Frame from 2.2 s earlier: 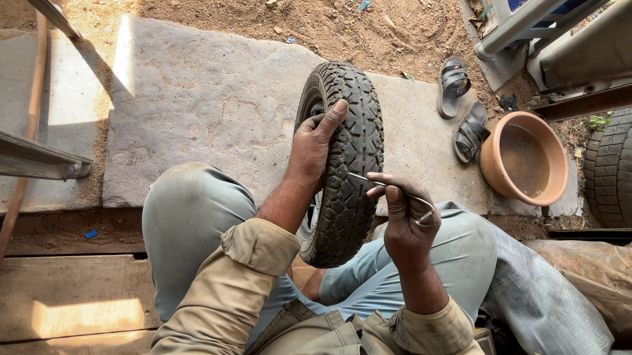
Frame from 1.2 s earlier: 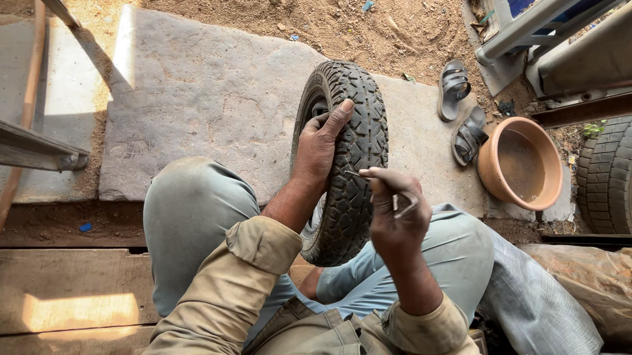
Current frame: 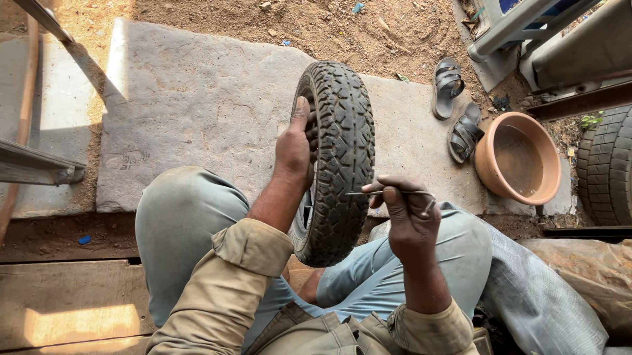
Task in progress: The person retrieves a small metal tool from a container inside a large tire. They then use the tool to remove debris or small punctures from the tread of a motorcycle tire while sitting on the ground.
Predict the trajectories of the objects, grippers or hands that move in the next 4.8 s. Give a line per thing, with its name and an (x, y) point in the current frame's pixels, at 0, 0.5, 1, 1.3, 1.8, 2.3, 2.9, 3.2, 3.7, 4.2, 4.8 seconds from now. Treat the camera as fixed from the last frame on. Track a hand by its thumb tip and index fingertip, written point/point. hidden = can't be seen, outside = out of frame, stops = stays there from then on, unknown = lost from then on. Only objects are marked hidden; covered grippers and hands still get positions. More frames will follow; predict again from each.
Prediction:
black motorcycle tire: (336, 163) (343, 137) (346, 154) (342, 173) (344, 177) (357, 185) (362, 188) (364, 189) (364, 191) (352, 189) (344, 184)
bent metal pick tool: (395, 192) (413, 175) (417, 179) (423, 181) (419, 181) (445, 173) (429, 148) (413, 144) (405, 150) (417, 161) (435, 164)
left hand: (303, 100)/(330, 115) (317, 104)/(355, 121) (330, 109)/(355, 120) (331, 110)/(346, 119) (340, 116)/(357, 123) (367, 141)/(371, 142) (379, 154)/(377, 154) (380, 156)/(378, 160) (379, 159)/(377, 158) (356, 139)/(362, 142) (337, 127)/(353, 130)
right hand: (389, 191)/(383, 180) (407, 177)/(403, 163) (416, 183)/(412, 168) (425, 182)/(417, 169) (419, 180)/(411, 168) (448, 164)/(438, 154) (426, 144)/(419, 136) (406, 138)/(399, 135) (401, 144)/(396, 142) (421, 155)/(415, 151) (428, 162)/(426, 150)

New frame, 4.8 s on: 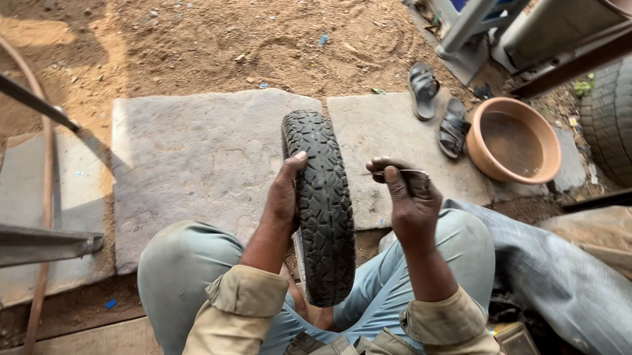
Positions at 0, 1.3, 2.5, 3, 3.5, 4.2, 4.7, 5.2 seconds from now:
black motorcycle tire: (322, 207) (320, 180) (322, 180) (322, 180) (315, 181) (308, 176) (312, 181) (312, 180)
bent metal pick tool: (397, 172) (374, 178) (326, 222) (331, 221) (362, 219) (378, 192) (382, 173) (381, 175)
left hand: (301, 156)/(321, 155) (298, 145)/(330, 150) (293, 152)/(323, 151) (295, 152)/(325, 152) (283, 149)/(316, 151) (278, 141)/(301, 138) (290, 144)/(308, 144) (290, 144)/(308, 144)
right hand: (390, 171)/(386, 160) (372, 183)/(370, 173) (331, 242)/(311, 230) (330, 232)/(323, 225) (363, 220)/(361, 209) (376, 196)/(373, 184) (384, 172)/(380, 163) (381, 171)/(378, 163)

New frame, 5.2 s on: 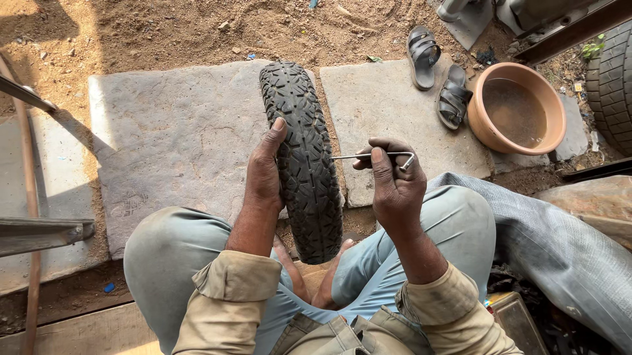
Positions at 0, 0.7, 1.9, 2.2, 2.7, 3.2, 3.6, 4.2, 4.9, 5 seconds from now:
black motorcycle tire: (303, 162) (299, 166) (298, 164) (298, 165) (301, 158) (302, 146) stops
bent metal pick tool: (375, 155) (357, 161) (359, 145) (369, 150) (366, 155) (375, 144) (375, 146) (369, 145) stops
left hand: (277, 124)/(298, 123) (273, 126)/(295, 127) (271, 126)/(289, 126) (270, 124)/(290, 124) (262, 117)/(291, 115) (281, 123)/(300, 122) (282, 127)/(299, 126) stops
right hand: (376, 151)/(372, 142) (353, 155)/(349, 145) (366, 136)/(356, 135) (374, 137)/(363, 135) (360, 155)/(357, 144) (376, 143)/(373, 134) (375, 144)/(371, 135) (374, 136)/(367, 133) (370, 135)/(362, 134) (370, 134)/(361, 135)

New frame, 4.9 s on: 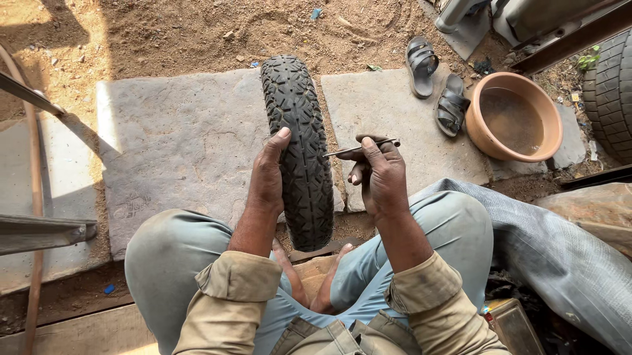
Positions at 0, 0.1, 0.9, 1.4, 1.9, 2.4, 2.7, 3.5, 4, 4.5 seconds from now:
black motorcycle tire: (300, 153) (301, 154) (305, 152) (304, 151) (302, 144) (310, 152) (307, 174) (310, 177) (313, 187) (302, 183)
bent metal pick tool: (362, 147) (363, 147) (375, 144) (373, 146) (360, 153) (381, 142) (392, 139) (376, 148) (369, 155) (384, 150)
left hand: (283, 134)/(299, 133) (283, 134)/(299, 133) (287, 132)/(302, 132) (286, 132)/(305, 134) (270, 124)/(305, 129) (277, 128)/(307, 127) (280, 128)/(298, 127) (273, 130)/(301, 133) (279, 130)/(306, 129) (265, 127)/(293, 126)
right hand: (368, 138)/(361, 137) (368, 137)/(360, 138) (381, 140)/(374, 133) (379, 143)/(372, 134) (356, 155)/(355, 138) (386, 141)/(381, 129) (402, 138)/(394, 125) (383, 144)/(379, 130) (375, 152)/(372, 134) (381, 147)/(388, 128)

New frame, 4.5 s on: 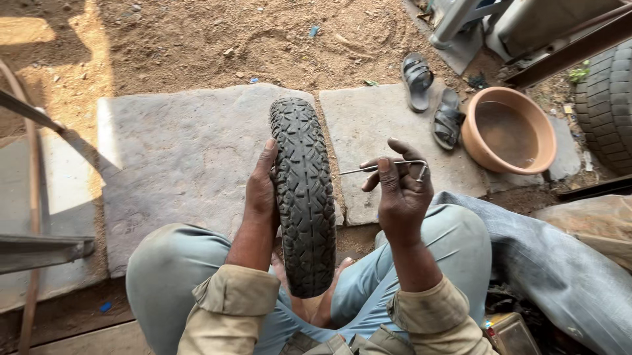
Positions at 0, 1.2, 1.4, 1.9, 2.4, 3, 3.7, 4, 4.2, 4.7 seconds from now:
black motorcycle tire: (304, 197) (303, 198) (305, 198) (302, 196) (304, 197) (302, 197) (298, 183) (301, 180) stops
bent metal pick tool: (385, 166) (329, 203) (323, 205) (327, 197) (322, 200) (332, 190) (347, 182) (364, 179) (359, 182) (352, 183)
right hand: (382, 163)/(389, 144) (323, 201)/(321, 184) (317, 202)/(315, 186) (319, 195)/(318, 185) (315, 199)/(313, 191) (337, 186)/(332, 178) (348, 185)/(347, 173) (367, 176)/(363, 165) (362, 178)/(357, 167) (349, 183)/(349, 171)

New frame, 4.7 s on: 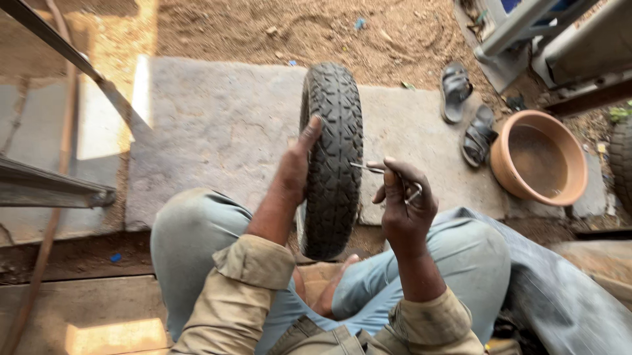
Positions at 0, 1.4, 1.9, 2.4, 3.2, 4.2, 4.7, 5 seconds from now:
black motorcycle tire: (331, 161) (346, 177) (346, 177) (341, 177) (341, 175) (341, 175) (341, 173) (333, 171)
bent metal pick tool: (389, 175) (390, 181) (384, 182) (373, 179) (414, 170) (393, 178) (406, 176) (395, 178)
left hand: (314, 117)/(343, 131) (335, 128)/(361, 136) (336, 131)/(363, 141) (331, 128)/(360, 139) (325, 124)/(354, 135) (333, 128)/(364, 141) (329, 124)/(360, 139) (311, 115)/(343, 127)
right hand: (386, 174)/(388, 162) (386, 176)/(387, 164) (376, 176)/(378, 165) (373, 173)/(374, 165) (422, 164)/(414, 157) (378, 175)/(378, 154) (393, 171)/(390, 153) (389, 174)/(387, 161)

